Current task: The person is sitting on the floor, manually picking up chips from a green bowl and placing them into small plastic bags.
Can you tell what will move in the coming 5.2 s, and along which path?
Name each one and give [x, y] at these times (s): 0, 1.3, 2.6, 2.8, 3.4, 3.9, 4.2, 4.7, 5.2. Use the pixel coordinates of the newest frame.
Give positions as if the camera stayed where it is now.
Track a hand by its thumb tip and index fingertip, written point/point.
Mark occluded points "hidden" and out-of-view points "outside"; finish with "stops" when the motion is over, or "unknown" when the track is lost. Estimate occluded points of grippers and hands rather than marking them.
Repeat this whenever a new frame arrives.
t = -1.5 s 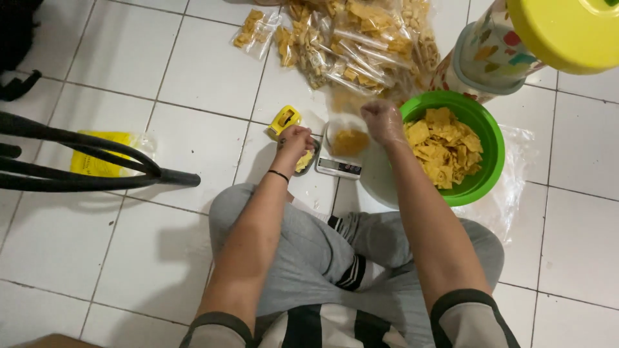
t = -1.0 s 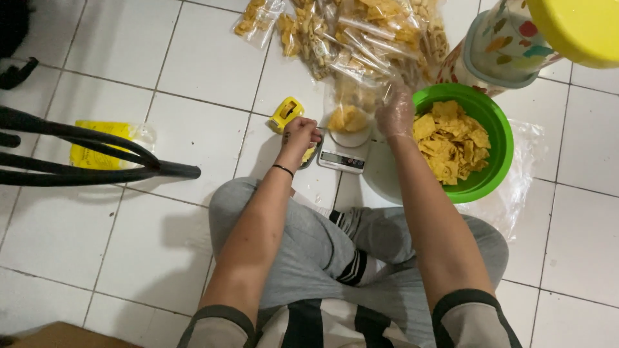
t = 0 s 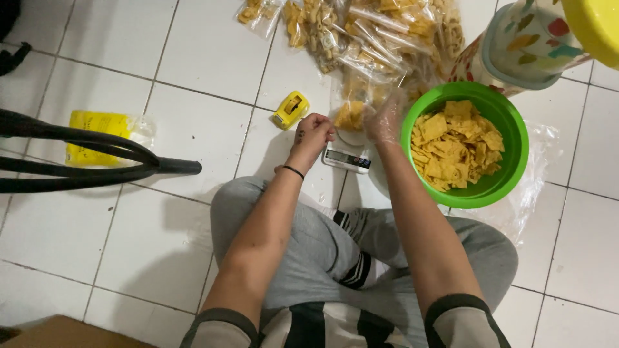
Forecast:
small clear plastic bag of chips: [352, 108] [345, 141] [352, 143] [350, 145] [349, 145] [349, 143] [346, 144] [349, 143] [352, 145]
left hand: [329, 124]/[331, 123] [324, 111]/[334, 123] [335, 116]/[342, 128] [332, 115]/[339, 127] [331, 116]/[338, 130] [326, 116]/[338, 129] [323, 115]/[333, 126] [325, 116]/[338, 128] [331, 114]/[339, 128]
right hand: [362, 107]/[394, 86] [437, 159]/[451, 146] [431, 166]/[432, 155] [433, 161]/[436, 155] [416, 169]/[420, 164] [420, 157]/[429, 143] [428, 157]/[434, 153] [430, 167]/[439, 166] [425, 166]/[429, 160]

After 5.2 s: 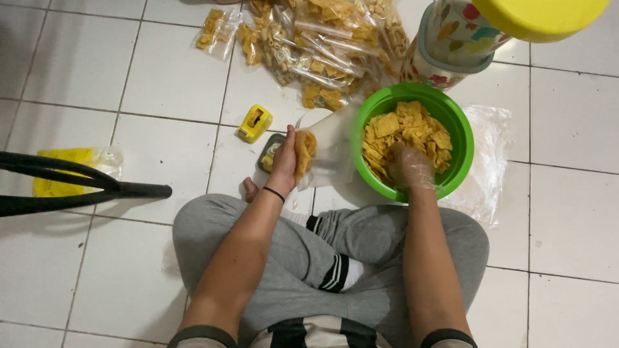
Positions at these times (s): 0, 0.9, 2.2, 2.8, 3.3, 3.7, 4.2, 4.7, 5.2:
small clear plastic bag of chips: [315, 151] [319, 150] [326, 160] [340, 180] [344, 172] [334, 183] [334, 171] [318, 152] [322, 157]
left hand: [291, 124]/[303, 136] [296, 126]/[306, 136] [309, 134]/[298, 139] [333, 156]/[333, 170] [331, 153]/[330, 166] [332, 153]/[332, 168] [318, 143]/[320, 157] [306, 139]/[309, 155] [310, 142]/[313, 157]
right hand: [389, 163]/[392, 157] [403, 152]/[404, 151] [360, 161]/[363, 164] [340, 173]/[339, 172] [370, 149]/[375, 149] [334, 162]/[333, 159] [344, 164]/[341, 161] [341, 210]/[351, 208] [342, 210]/[345, 211]

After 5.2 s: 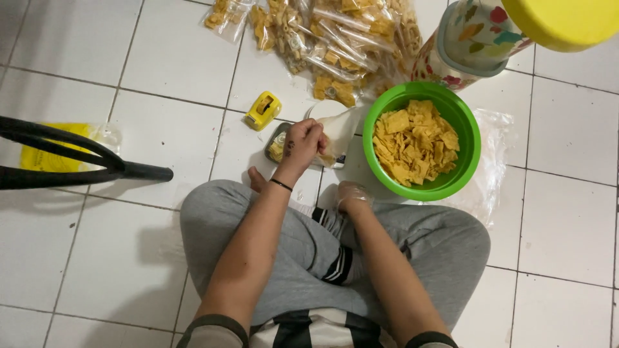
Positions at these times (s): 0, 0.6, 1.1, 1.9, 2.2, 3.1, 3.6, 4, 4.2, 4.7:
small clear plastic bag of chips: [332, 143] [333, 156] [333, 142] [337, 149] [344, 133] [328, 111] stops
left hand: [321, 126]/[323, 141] [325, 132]/[325, 148] [320, 126]/[322, 144] [326, 133]/[326, 147] [297, 104]/[297, 113] [304, 112]/[308, 124] [297, 115]/[287, 116] [296, 115]/[279, 105] [300, 127]/[298, 120] [295, 129]/[293, 129]
right hand: [341, 198]/[344, 200] [357, 166]/[358, 170] [317, 180]/[317, 179] [341, 129]/[340, 118] [343, 111]/[339, 107] [348, 99]/[347, 93] [350, 91]/[348, 86] [365, 93]/[374, 80] [376, 138]/[387, 125] [378, 146]/[385, 148]

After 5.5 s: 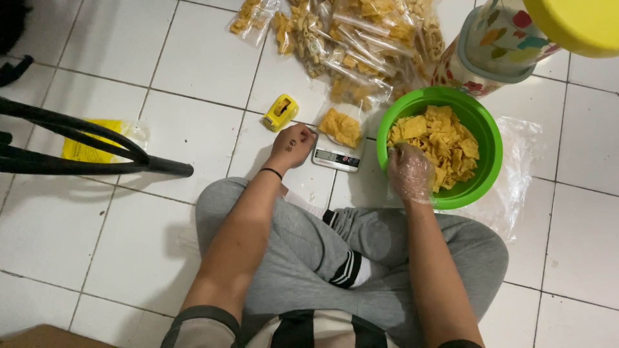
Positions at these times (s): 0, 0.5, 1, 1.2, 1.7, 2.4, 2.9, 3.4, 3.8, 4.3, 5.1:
small clear plastic bag of chips: [342, 121] [342, 121] [333, 126] [336, 130] [341, 144] [347, 146] [350, 133] [355, 145] [354, 148] [350, 159] [356, 146]
left hand: [310, 138]/[310, 140] [312, 140]/[312, 144] [316, 132]/[311, 133] [323, 118]/[317, 126] [322, 124]/[323, 129] [327, 126]/[331, 132] [331, 132]/[324, 126] [338, 141]/[337, 130] [338, 136]/[339, 128] [340, 137]/[342, 139] [345, 147]/[338, 132]
right hand: [392, 151]/[397, 152] [348, 106]/[374, 60] [347, 110]/[351, 111] [346, 119]/[356, 117] [378, 147]/[384, 145] [364, 161]/[362, 150] [403, 146]/[397, 154] [379, 159]/[377, 167] [367, 152]/[367, 142] [355, 174]/[357, 173] [375, 149]/[376, 143]

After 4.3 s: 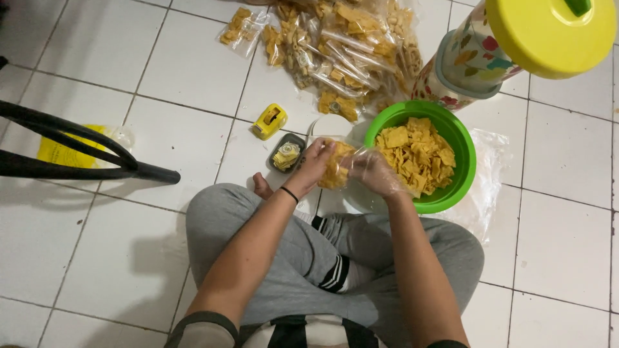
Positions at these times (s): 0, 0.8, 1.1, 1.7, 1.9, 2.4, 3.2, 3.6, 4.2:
small clear plastic bag of chips: [342, 164] [349, 152] [348, 153] [333, 143] [329, 140] [331, 133] [337, 133] [337, 133] [329, 131]
left hand: [334, 143]/[336, 145] [338, 153]/[332, 138] [338, 150]/[336, 138] [327, 139]/[326, 132] [323, 134]/[320, 130] [322, 143]/[316, 151] [312, 141]/[314, 140] [314, 140]/[315, 139] [321, 145]/[317, 146]
right hand: [348, 178]/[350, 178] [367, 155]/[368, 149] [370, 155]/[370, 146] [408, 150]/[412, 148] [369, 142]/[367, 135] [358, 100]/[356, 96] [378, 159]/[385, 152] [380, 158]/[384, 152] [332, 112]/[339, 76]

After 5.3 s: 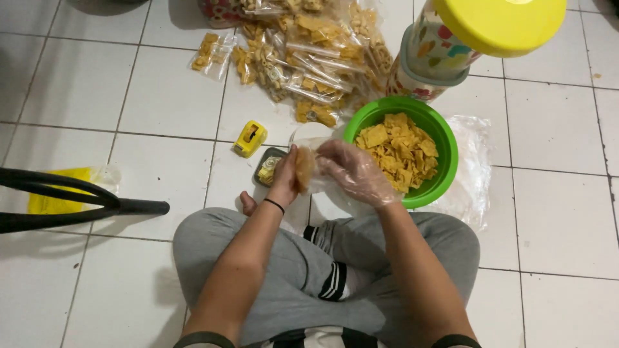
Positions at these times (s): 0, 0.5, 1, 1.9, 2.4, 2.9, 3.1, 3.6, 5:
left hand: [293, 146]/[300, 151] [289, 145]/[301, 151] [291, 146]/[302, 153] [293, 146]/[303, 154] [294, 147]/[304, 155] [293, 145]/[304, 155] [294, 145]/[305, 154] [293, 142]/[304, 151] [269, 145]/[288, 148]
right hand: [322, 162]/[319, 153] [380, 169]/[385, 162] [406, 166]/[409, 166] [378, 169]/[376, 151] [371, 158]/[371, 153] [379, 153]/[384, 152] [377, 154]/[382, 151] [379, 145]/[382, 143] [320, 161]/[352, 111]

